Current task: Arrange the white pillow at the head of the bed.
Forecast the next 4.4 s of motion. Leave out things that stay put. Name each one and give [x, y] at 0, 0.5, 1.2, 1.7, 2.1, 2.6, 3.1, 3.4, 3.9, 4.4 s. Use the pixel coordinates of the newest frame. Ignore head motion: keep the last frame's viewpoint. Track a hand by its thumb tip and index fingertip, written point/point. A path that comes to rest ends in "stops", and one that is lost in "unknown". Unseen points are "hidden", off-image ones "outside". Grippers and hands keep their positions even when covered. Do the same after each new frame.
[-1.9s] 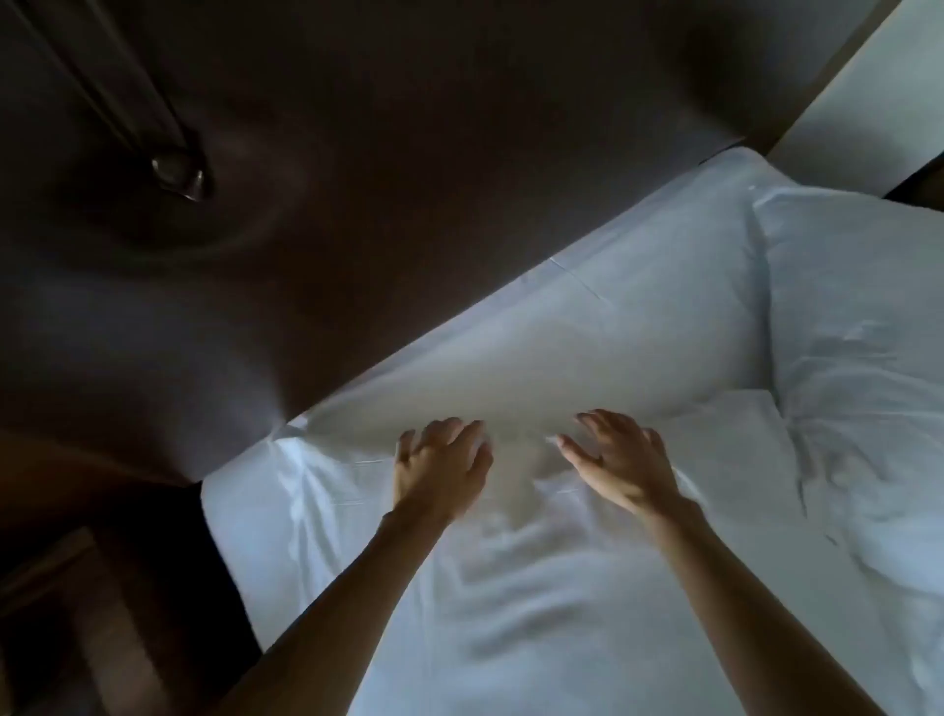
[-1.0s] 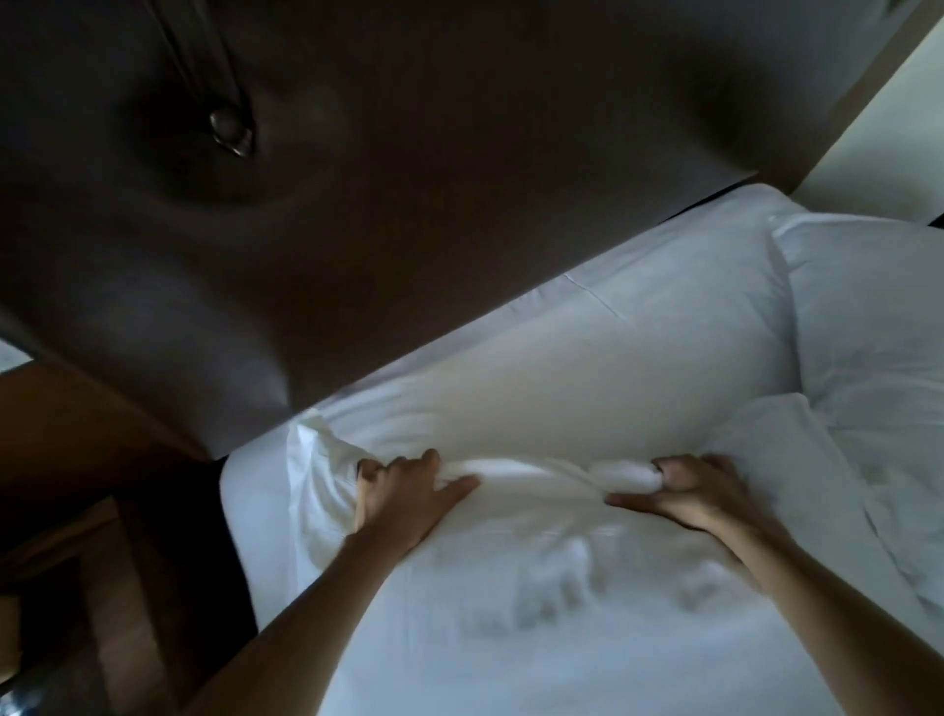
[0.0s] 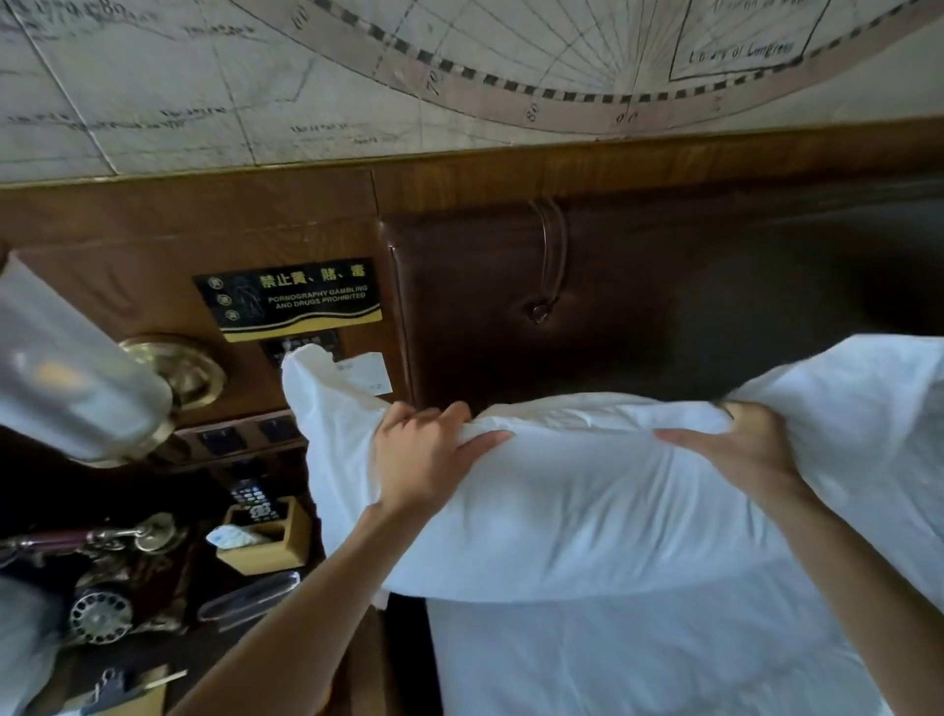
white pillow: [583, 495] [471, 476] [483, 461] [481, 467] [481, 467] [481, 467] [481, 467] [481, 467] [481, 467] [496, 464]
left hand: [503, 429]/[458, 436] [402, 419]/[372, 421] [385, 405]/[357, 406] [487, 461]/[497, 421] [378, 454]/[391, 415] [447, 491]/[472, 460] [520, 601]/[530, 585] [467, 569]/[492, 544] [520, 562]/[527, 546] [419, 405]/[423, 384]
right hand: [649, 434]/[697, 438] [531, 410]/[571, 412] [645, 365]/[662, 363] [509, 423]/[508, 398] [633, 415]/[632, 389] [596, 459]/[600, 425] [579, 575]/[568, 566] [604, 531]/[587, 520] [562, 548]/[551, 537] [677, 387]/[677, 378]

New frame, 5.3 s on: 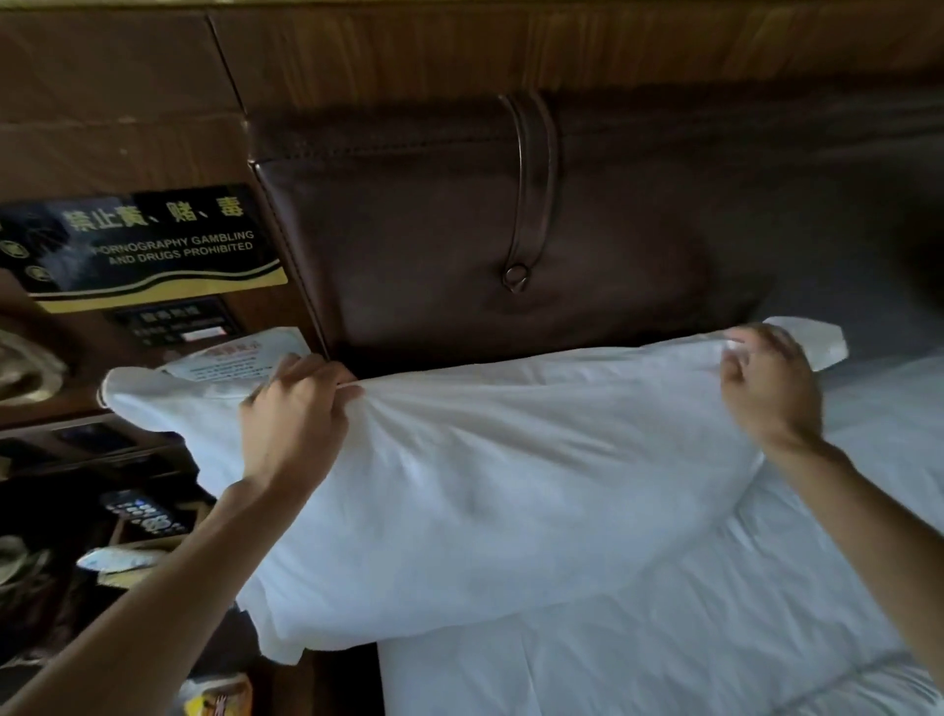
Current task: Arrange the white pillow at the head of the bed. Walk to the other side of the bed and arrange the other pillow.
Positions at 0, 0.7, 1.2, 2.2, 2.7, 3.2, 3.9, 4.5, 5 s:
white pillow: [494, 487] [471, 502] stops
left hand: [339, 384]/[342, 382] [378, 456]/[389, 407] [419, 459]/[422, 427] unknown
right hand: [733, 354]/[731, 343] [631, 399]/[632, 364] [780, 413]/[788, 377] unknown

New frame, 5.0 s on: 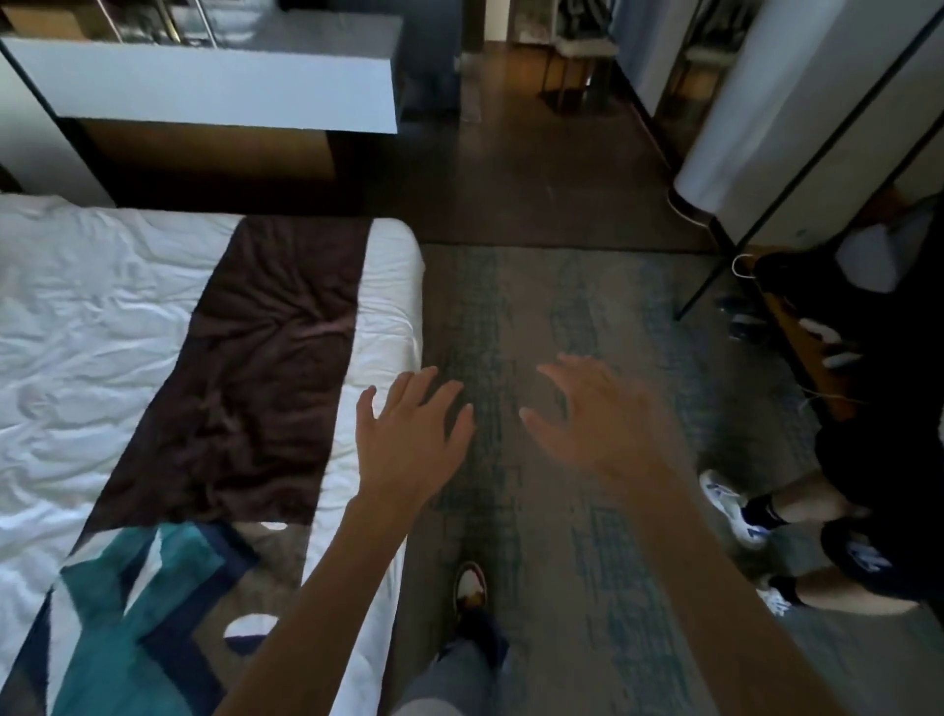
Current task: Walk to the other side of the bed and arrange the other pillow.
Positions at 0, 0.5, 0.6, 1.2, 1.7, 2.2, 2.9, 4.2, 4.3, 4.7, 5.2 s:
left hand: [460, 407]/[452, 388] [455, 211]/[448, 208] [454, 187]/[448, 186] [432, 77]/[422, 85] [369, 36]/[358, 40] [288, 26]/[277, 37] [117, 27]/[104, 38] outside outside outside outside
right hand: [524, 407]/[541, 363] [498, 192]/[506, 186] [492, 170]/[499, 162] [453, 64]/[450, 55] [378, 27]/[372, 22] [293, 21]/[282, 22] [123, 19]/[105, 17] outside outside outside outside

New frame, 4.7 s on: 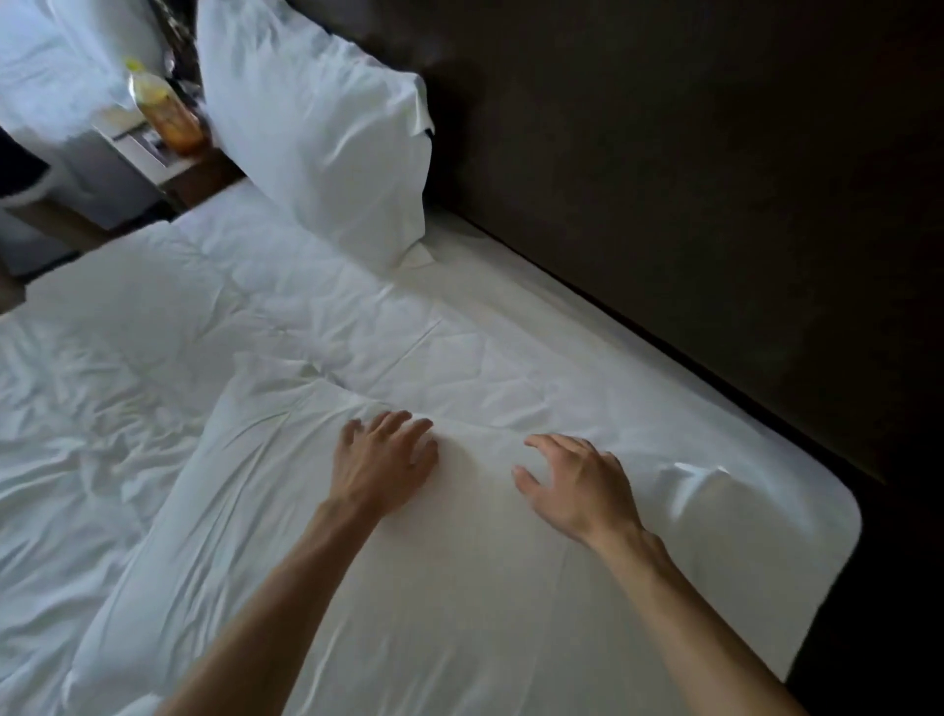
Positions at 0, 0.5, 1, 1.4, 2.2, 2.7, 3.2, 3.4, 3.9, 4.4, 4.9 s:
white pillow: [428, 576] [423, 517] [424, 571] [438, 606] [705, 346] [698, 365] [684, 368] [703, 354] [674, 375] stops
left hand: [432, 443]/[426, 432] [405, 404]/[401, 411] [399, 448]/[382, 428] [395, 431]/[366, 432] [655, 219]/[613, 216] [650, 254]/[652, 233] [591, 213]/[579, 226] [597, 154]/[583, 170] [666, 241]/[678, 220] [554, 222]/[562, 197] [627, 315]/[652, 283]
right hand: [515, 466]/[526, 441] [493, 427]/[510, 436] [483, 479]/[534, 477] [507, 525]/[573, 533] [772, 296]/[836, 339] [785, 331]/[798, 296] [919, 370]/[902, 396] outside [862, 363]/[870, 312] [875, 394]/[919, 362] [691, 349]/[726, 315]

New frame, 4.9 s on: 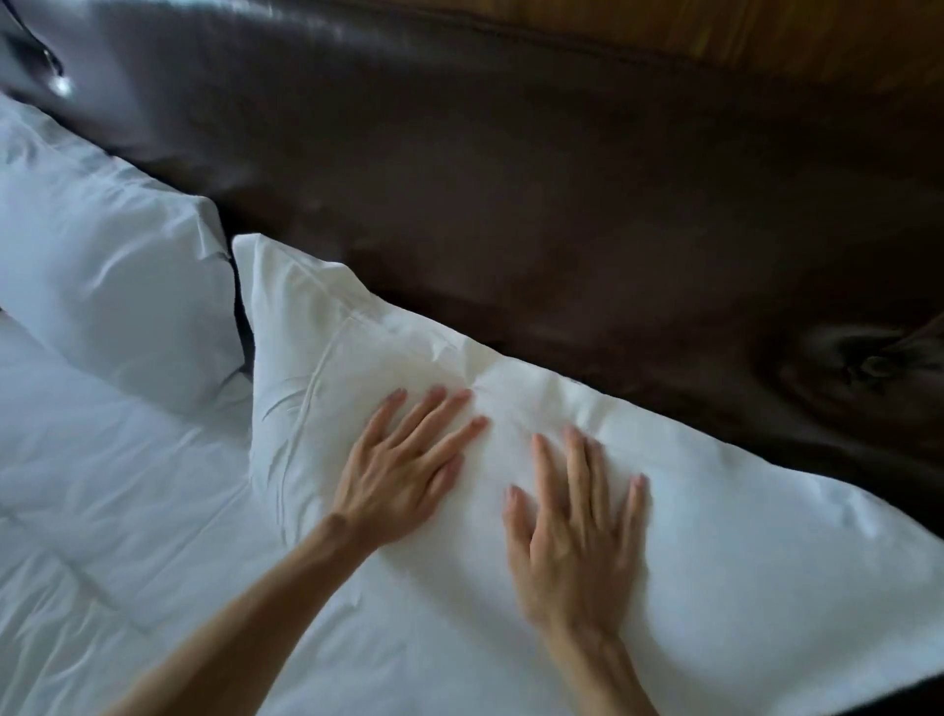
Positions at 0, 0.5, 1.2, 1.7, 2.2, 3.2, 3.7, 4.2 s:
white pillow: [531, 524] [531, 524] [531, 524] [531, 524] [531, 524] [509, 500] [476, 452] [486, 481]
left hand: [453, 453]/[475, 412] [293, 416]/[300, 378] [360, 482]/[373, 437] [419, 553]/[441, 513] [350, 440]/[371, 433] [375, 297]/[376, 313] [332, 296]/[333, 300] [338, 317]/[355, 309]
right hand: [524, 489]/[554, 443] [733, 535]/[755, 491] [666, 611]/[687, 563] [555, 626]/[557, 570] [651, 571]/[651, 567] [696, 455]/[700, 464] [621, 410]/[616, 423] [621, 476]/[634, 446]

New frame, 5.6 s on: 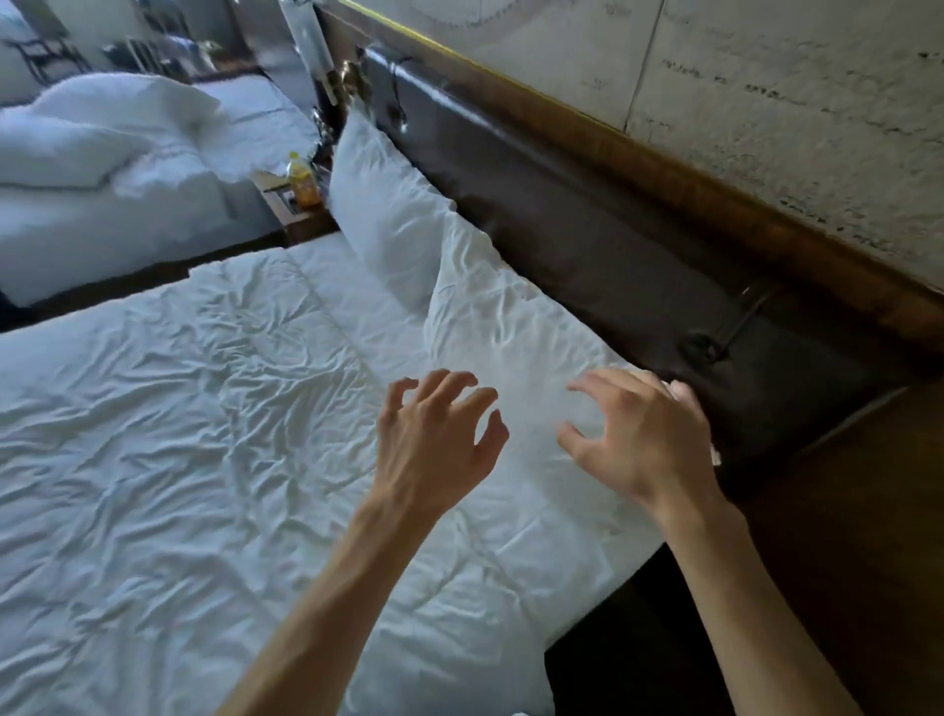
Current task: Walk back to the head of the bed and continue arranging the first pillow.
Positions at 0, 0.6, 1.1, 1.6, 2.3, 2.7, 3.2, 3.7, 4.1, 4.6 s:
left hand: [492, 415]/[488, 406] [209, 632]/[203, 609] outside unknown
right hand: [564, 424]/[568, 393] [294, 570]/[272, 496] outside unknown

